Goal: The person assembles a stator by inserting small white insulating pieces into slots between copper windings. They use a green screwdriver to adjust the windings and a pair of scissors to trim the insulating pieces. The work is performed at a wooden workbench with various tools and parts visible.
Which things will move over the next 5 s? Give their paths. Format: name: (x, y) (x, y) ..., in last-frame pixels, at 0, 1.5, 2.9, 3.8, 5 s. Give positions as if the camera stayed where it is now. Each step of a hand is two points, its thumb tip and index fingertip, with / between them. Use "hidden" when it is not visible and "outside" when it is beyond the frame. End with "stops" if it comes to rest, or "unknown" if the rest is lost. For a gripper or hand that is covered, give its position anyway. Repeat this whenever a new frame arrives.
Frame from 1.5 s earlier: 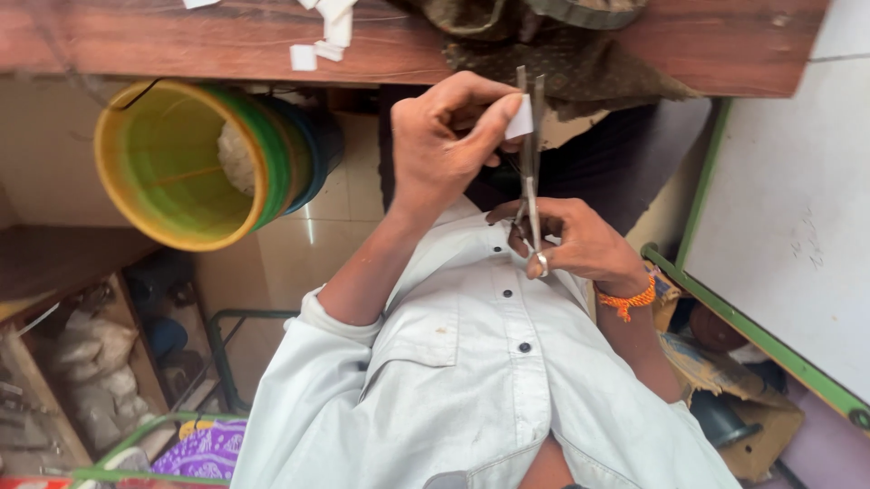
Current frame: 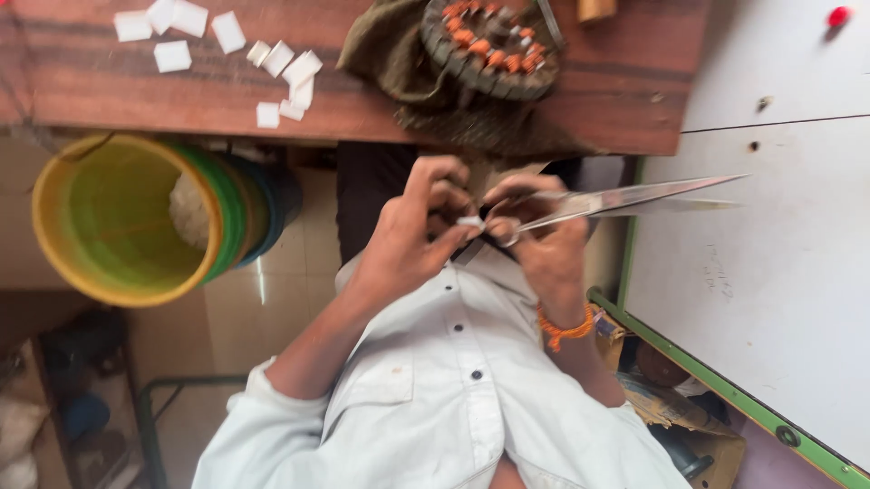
metal scissors: (587, 205) (474, 227) (481, 210) (472, 214) (620, 83)
small white insulating piece: (470, 221) (459, 180) (449, 152) (457, 169) (435, 184)
left hand: (473, 226)/(464, 178) (453, 174)/(457, 163) (435, 155)/(438, 138) (449, 159)/(456, 157) (426, 192)/(421, 183)
right hand: (493, 226)/(508, 188) (476, 329)/(449, 259) (464, 312)/(450, 239) (467, 320)/(456, 273) (598, 138)/(596, 111)

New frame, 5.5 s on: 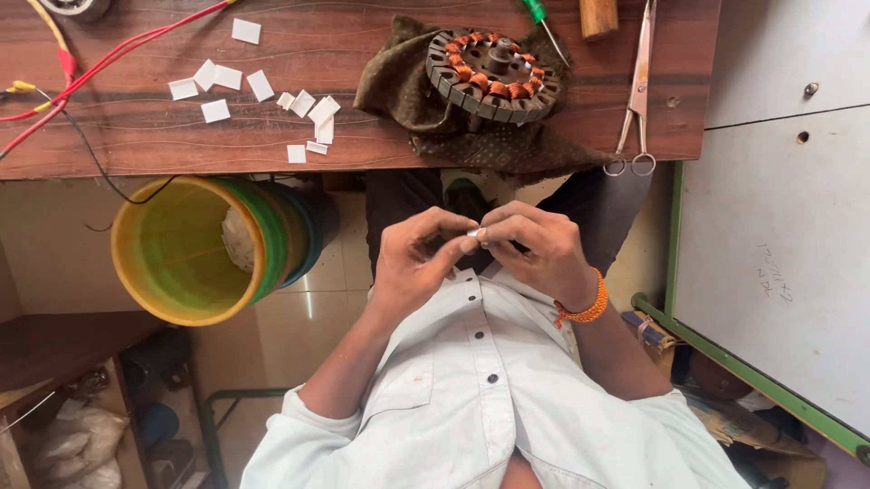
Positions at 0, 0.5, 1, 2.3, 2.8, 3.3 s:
small white insulating piece: (474, 235) (469, 219) (470, 187) (467, 183) (451, 194) (471, 205)
left hand: (466, 239)/(469, 230) (465, 221)/(464, 213) (461, 193)/(455, 183) (461, 188)/(457, 176) (448, 196)/(442, 195) (462, 215)/(452, 209)
right hand: (480, 237)/(482, 231) (481, 226)/(484, 213) (475, 187)/(472, 173) (471, 181)/(473, 174) (464, 198)/(461, 183) (475, 199)/(476, 189)

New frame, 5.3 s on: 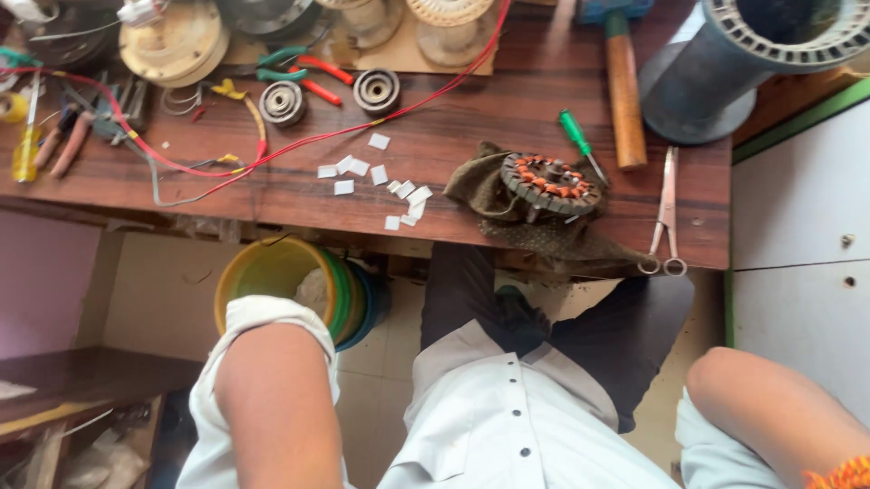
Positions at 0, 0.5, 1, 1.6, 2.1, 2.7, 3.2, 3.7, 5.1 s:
small white insulating piece: hidden hidden (578, 323) (702, 296) (576, 222) (547, 200) (544, 210) (542, 212) (614, 176)
stator with copper windings: (551, 183) (551, 183) (551, 183) (566, 178) (554, 192) (546, 172) (548, 171) (539, 175) (575, 165)
left hand: outside outside (484, 487)/outside (550, 189)/(578, 153) (545, 205)/(555, 171) (538, 186)/(550, 140) (534, 184)/(549, 152) (532, 186)/(544, 154) (575, 182)/(568, 150)

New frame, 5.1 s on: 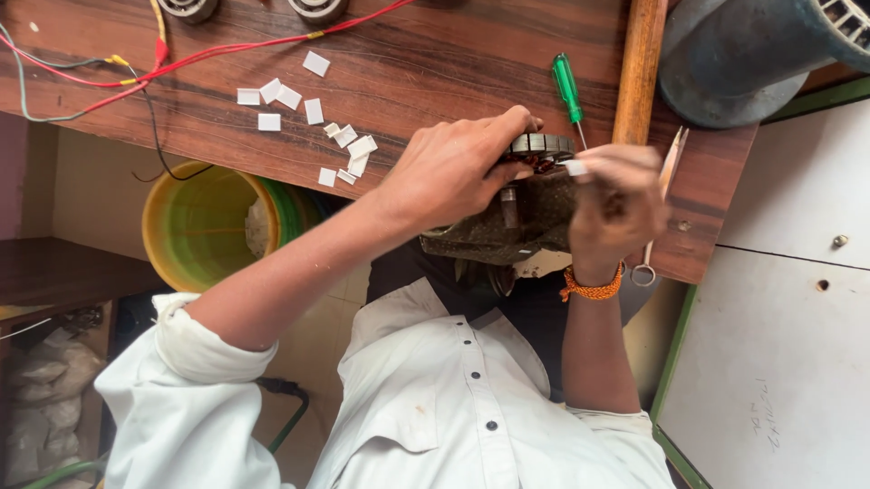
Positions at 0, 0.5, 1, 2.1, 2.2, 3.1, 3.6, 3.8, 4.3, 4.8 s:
small white insulating piece: (574, 167) (515, 83) (495, 97) (498, 109) (505, 107) (525, 160) (540, 158) (538, 158) (551, 153) (553, 152)
stator with copper windings: (523, 151) (476, 141) (464, 148) (473, 160) (476, 159) (510, 148) (521, 147) (523, 147) (541, 143) (547, 141)
left hand: (525, 167)/(524, 123) (463, 153)/(465, 126) (434, 174)/(461, 147) (471, 175)/(485, 136) (474, 176)/(484, 138) (504, 166)/(494, 133) (514, 168)/(498, 138) (517, 166)/(501, 139) (522, 156)/(507, 147) (526, 154)/(510, 148)
right hand: (581, 154)/(592, 155) (518, 76)/(530, 81) (499, 90)/(513, 97) (501, 102)/(513, 100) (516, 104)/(528, 103) (537, 155)/(535, 153) (544, 155)/(554, 155) (548, 155)/(554, 158) (568, 157)/(558, 154) (571, 153)/(567, 153)

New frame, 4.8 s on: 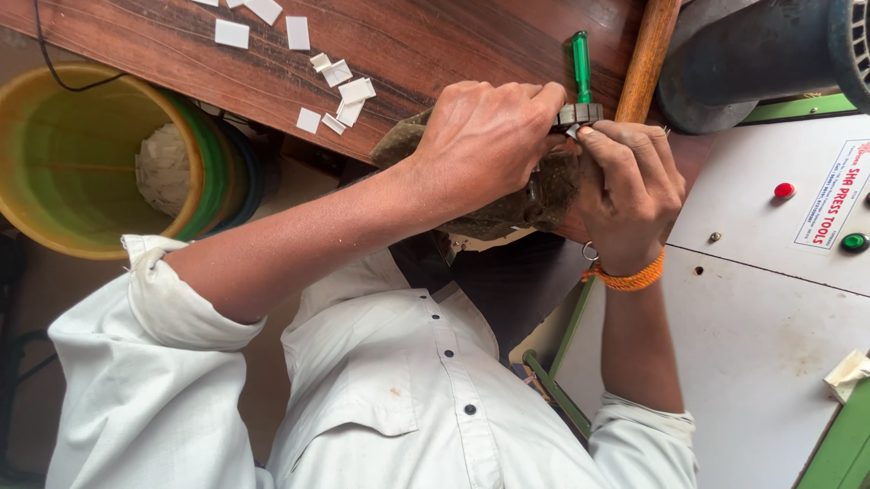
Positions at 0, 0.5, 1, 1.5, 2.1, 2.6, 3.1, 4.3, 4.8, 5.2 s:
stator with copper windings: (564, 118) (562, 119) (558, 117) (561, 122) (570, 124) (573, 121) (555, 123) (581, 125) (596, 119) (607, 117)
left hand: (539, 128)/(527, 119) (543, 134)/(525, 119) (550, 137)/(526, 118) (551, 140)/(530, 122) (558, 139)/(533, 127) (554, 136)/(537, 121) (546, 137)/(540, 110) (541, 140)/(542, 123) (556, 148)/(557, 117) (565, 135)/(563, 114)

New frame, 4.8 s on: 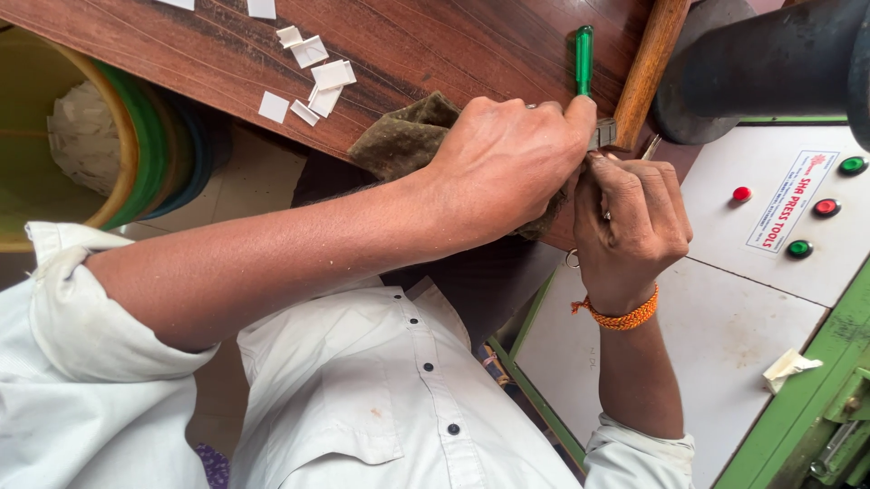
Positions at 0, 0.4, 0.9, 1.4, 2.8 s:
stator with copper windings: (598, 134) (609, 133) (622, 132) (612, 126) (489, 161)
left hand: (551, 160)/(556, 129) (562, 147)/(563, 125) (568, 147)/(573, 122) (555, 142)/(564, 121) (492, 196)/(498, 131)
right hand: (590, 161)/(596, 161) (602, 155)/(606, 155) (603, 154)/(611, 151) (600, 146)/(606, 144) (499, 185)/(532, 134)

